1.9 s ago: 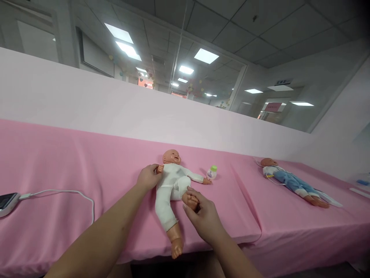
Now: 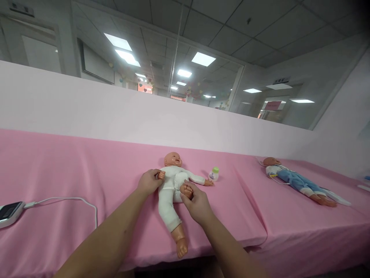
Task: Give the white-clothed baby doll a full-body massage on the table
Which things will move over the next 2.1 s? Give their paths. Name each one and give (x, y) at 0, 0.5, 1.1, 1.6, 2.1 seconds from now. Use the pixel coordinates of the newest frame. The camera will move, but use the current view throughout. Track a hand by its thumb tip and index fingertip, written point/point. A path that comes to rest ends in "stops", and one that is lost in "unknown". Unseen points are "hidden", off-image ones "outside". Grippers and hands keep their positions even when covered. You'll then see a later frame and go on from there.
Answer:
left hand: (163, 177)/(163, 174) (158, 173)/(157, 173) (148, 169)/(147, 172) (147, 170)/(145, 171) (141, 172)/(134, 168)
right hand: (183, 195)/(183, 182) (193, 223)/(190, 210) (197, 230)/(193, 214) (196, 244)/(187, 224) (190, 194)/(189, 191)

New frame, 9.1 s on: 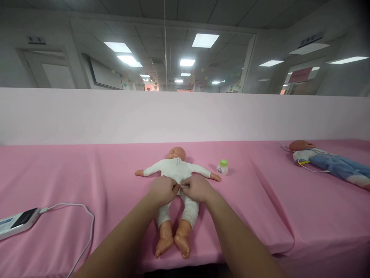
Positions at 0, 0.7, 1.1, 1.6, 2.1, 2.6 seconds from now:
baby doll in white clothes: (176, 182) (176, 182) (176, 188) (176, 189) (175, 191) (176, 194)
left hand: (181, 185)/(175, 193) (180, 183)/(176, 189) (176, 184)/(175, 185) (177, 188)/(178, 177) (178, 187)/(176, 183) (176, 182)/(178, 174)
right hand: (184, 189)/(187, 195) (183, 183)/(180, 183) (182, 185)/(181, 175) (181, 185)/(180, 178) (179, 183)/(180, 178) (180, 180)/(181, 172)

